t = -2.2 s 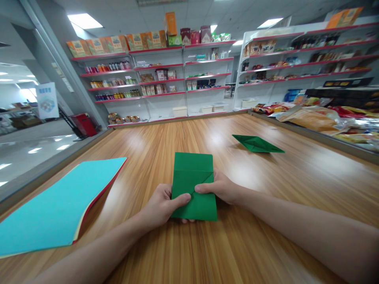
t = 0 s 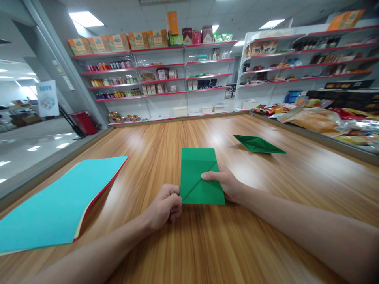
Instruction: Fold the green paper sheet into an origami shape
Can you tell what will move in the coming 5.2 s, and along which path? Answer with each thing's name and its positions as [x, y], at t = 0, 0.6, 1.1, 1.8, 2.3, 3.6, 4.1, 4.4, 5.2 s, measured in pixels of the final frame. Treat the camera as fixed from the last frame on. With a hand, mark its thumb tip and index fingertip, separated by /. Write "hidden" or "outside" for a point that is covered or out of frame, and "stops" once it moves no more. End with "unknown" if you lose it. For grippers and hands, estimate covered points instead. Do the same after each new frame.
folded green paper sheet: [201, 175] [202, 175] [202, 174] [202, 175] [202, 174] [198, 178] [198, 181] [198, 178] [194, 181]
left hand: [182, 202]/[176, 205] [182, 209]/[185, 207] [184, 205]/[183, 206] [180, 210]/[182, 208] [190, 203]/[182, 208] [199, 195]/[188, 213] [199, 197]/[186, 214] [199, 194]/[188, 210] [192, 189]/[191, 193]
right hand: [203, 176]/[196, 170] [204, 176]/[195, 166] [204, 177]/[196, 167] [204, 177]/[196, 168] [204, 177]/[195, 165] [202, 185]/[193, 178] [207, 166]/[201, 173] [203, 181]/[194, 175] [200, 183]/[192, 178]

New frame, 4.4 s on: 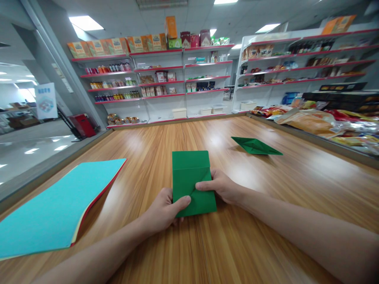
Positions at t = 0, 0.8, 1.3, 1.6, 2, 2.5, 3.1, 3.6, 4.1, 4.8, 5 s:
folded green paper sheet: [193, 181] [189, 184] [188, 194] [183, 192] [183, 191] [182, 192] [185, 204] [189, 204] [190, 206] [193, 207] [193, 207]
left hand: [193, 197]/[184, 214] [188, 193]/[187, 196] [184, 204]/[190, 186] [182, 201]/[187, 183] [184, 203]/[185, 183] [185, 208]/[184, 185] [194, 234]/[194, 193] [200, 241]/[196, 193] [201, 242]/[195, 195] stops
right hand: [198, 185]/[190, 179] [195, 187]/[187, 181] [194, 186]/[196, 179] [190, 195]/[189, 191] [189, 207]/[201, 202] [187, 211]/[201, 201] [191, 225]/[205, 211] [196, 224]/[210, 213] [194, 208]/[209, 201] [195, 196]/[209, 193] [195, 191]/[208, 188]

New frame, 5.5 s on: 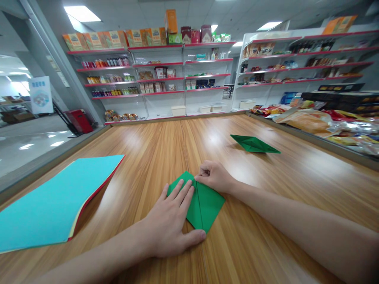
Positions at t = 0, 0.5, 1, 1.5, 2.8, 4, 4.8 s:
folded green paper sheet: [195, 200] [190, 187] [187, 188] [188, 189] [186, 192] [186, 197] [189, 203]
right hand: [197, 178]/[210, 178] [198, 207]/[210, 204] [195, 199]/[206, 196] [193, 188]/[205, 188] [198, 203]/[206, 204] [197, 199]/[206, 201] [198, 195]/[205, 197]

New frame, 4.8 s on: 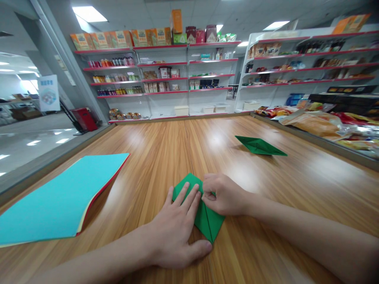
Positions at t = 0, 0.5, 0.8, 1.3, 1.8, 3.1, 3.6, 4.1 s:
folded green paper sheet: [201, 204] [203, 207] [206, 210] [208, 210] [211, 209] [210, 210] [210, 207] [207, 200]
left hand: [214, 248]/[205, 192] [214, 255]/[208, 196] [218, 259]/[211, 197] unknown
right hand: [208, 196]/[216, 199] [210, 196]/[218, 200] [211, 193]/[217, 199] [211, 188]/[217, 194] [215, 188]/[224, 191] [212, 180]/[223, 185] [215, 193]/[227, 196] [217, 202]/[228, 204]

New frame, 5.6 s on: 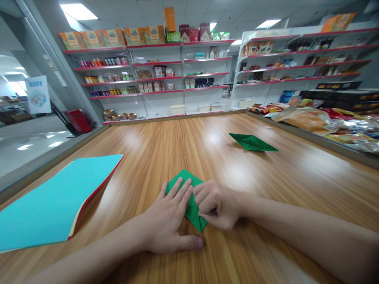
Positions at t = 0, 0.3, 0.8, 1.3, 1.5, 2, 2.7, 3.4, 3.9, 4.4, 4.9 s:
folded green paper sheet: [191, 196] [191, 196] [191, 195] [190, 196] [190, 196] [191, 197] [191, 197] [191, 195] [190, 196] [185, 186] [181, 185]
right hand: [207, 218]/[220, 216] [207, 216]/[218, 215] [204, 212]/[216, 209] [204, 216]/[217, 213] [204, 215]/[217, 212] [202, 214]/[217, 209] [208, 218]/[220, 213] [210, 226]/[221, 223] [208, 217]/[218, 215] [205, 199]/[215, 200] [204, 194]/[214, 196]

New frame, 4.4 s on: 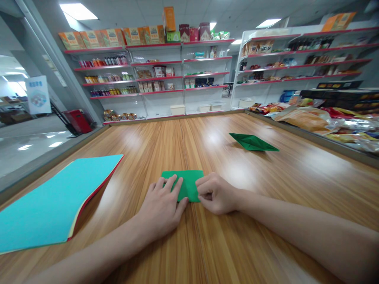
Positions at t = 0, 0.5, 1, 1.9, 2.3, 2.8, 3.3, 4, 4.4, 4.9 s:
folded green paper sheet: [184, 185] [180, 184] [197, 202] [200, 204] [195, 198] [191, 191] [191, 191] [185, 188] stops
left hand: [188, 198]/[182, 180] [187, 197]/[181, 181] [199, 225]/[198, 199] [202, 229]/[200, 199] [199, 218]/[195, 191] [196, 209]/[190, 186] [196, 208]/[190, 187] [191, 204]/[183, 182] [191, 204]/[183, 182] [190, 201]/[181, 181]
right hand: [205, 198]/[215, 200] [204, 194]/[214, 195] [203, 194]/[212, 197] [201, 192]/[209, 195] [201, 191]/[209, 195] [202, 193]/[210, 196] [202, 194]/[211, 197] [202, 197]/[210, 200] [205, 199]/[212, 200] [207, 199]/[215, 202]

